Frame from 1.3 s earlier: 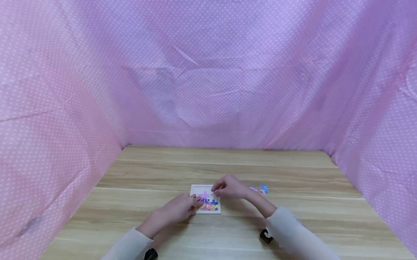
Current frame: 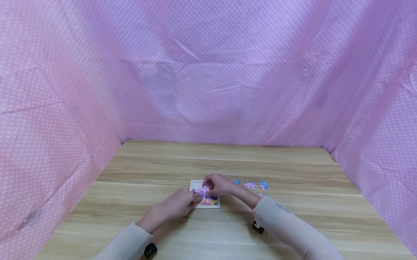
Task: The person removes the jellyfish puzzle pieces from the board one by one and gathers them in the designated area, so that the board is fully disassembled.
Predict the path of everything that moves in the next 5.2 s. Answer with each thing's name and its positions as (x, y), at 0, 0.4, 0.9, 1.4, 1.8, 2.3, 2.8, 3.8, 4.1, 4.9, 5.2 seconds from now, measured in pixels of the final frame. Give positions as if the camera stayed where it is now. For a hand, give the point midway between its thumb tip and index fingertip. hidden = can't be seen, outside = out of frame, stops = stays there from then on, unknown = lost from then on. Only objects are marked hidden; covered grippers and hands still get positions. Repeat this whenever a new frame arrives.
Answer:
pink and purple jellyfish puzzle piece: (205, 192) (204, 190) (209, 188) (224, 190) (240, 190) (251, 194) stops
right hand: (204, 194) (204, 191) (208, 186) (223, 186) (239, 187) (250, 193) (253, 194) (253, 193) (249, 187) (218, 184) (207, 186)

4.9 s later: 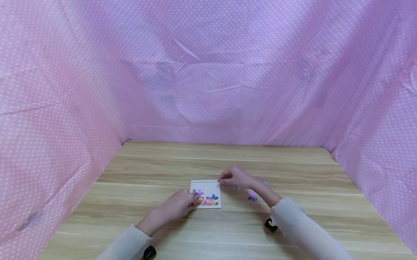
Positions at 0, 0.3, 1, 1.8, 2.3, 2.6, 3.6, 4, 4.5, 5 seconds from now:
green and pink puzzle piece: (197, 192) (197, 192) (197, 193) (197, 192) (197, 192) (197, 191) (197, 190) (205, 189) (221, 187) (236, 191)
right hand: (218, 184) (208, 186) (196, 193) (196, 193) (196, 193) (195, 192) (196, 190) (204, 189) (222, 186) (236, 190)

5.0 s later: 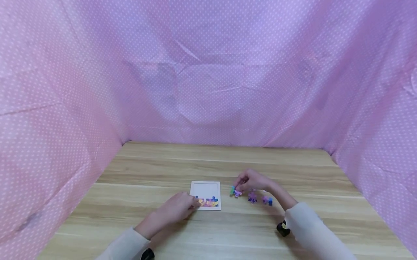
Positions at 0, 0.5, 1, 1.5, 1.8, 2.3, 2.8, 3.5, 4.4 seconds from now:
right hand: (235, 191) (237, 194) (238, 195) (233, 192) (223, 193) (209, 199) (209, 203) (210, 201) (215, 196)

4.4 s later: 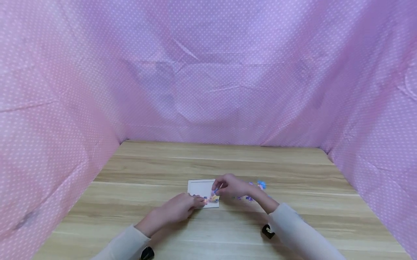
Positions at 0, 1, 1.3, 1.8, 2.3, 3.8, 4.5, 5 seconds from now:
blue and yellow corner puzzle piece: (214, 196) (249, 198) (258, 205) (264, 210) (265, 210) hidden hidden hidden
left hand: (200, 208) (197, 210) (195, 211) (193, 212) (193, 209) (190, 213) (192, 210) (190, 214)
right hand: (213, 195) (249, 195) (258, 202) (263, 208) (262, 210) (205, 194) (199, 204) (199, 205)

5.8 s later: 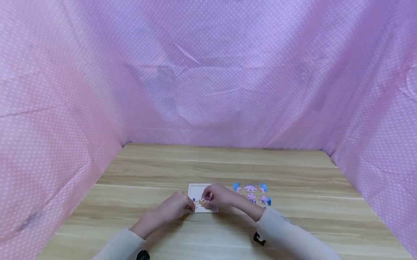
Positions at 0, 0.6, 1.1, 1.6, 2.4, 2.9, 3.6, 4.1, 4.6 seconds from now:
pink and orange puzzle piece: (205, 204) (228, 198) (244, 210) (246, 211) stops
left hand: (192, 217) (191, 216) (192, 216) (191, 217) (191, 216) (192, 215) (187, 217) stops
right hand: (203, 207) (226, 197) (243, 209) (245, 212) (232, 200) (203, 199) (190, 208) stops

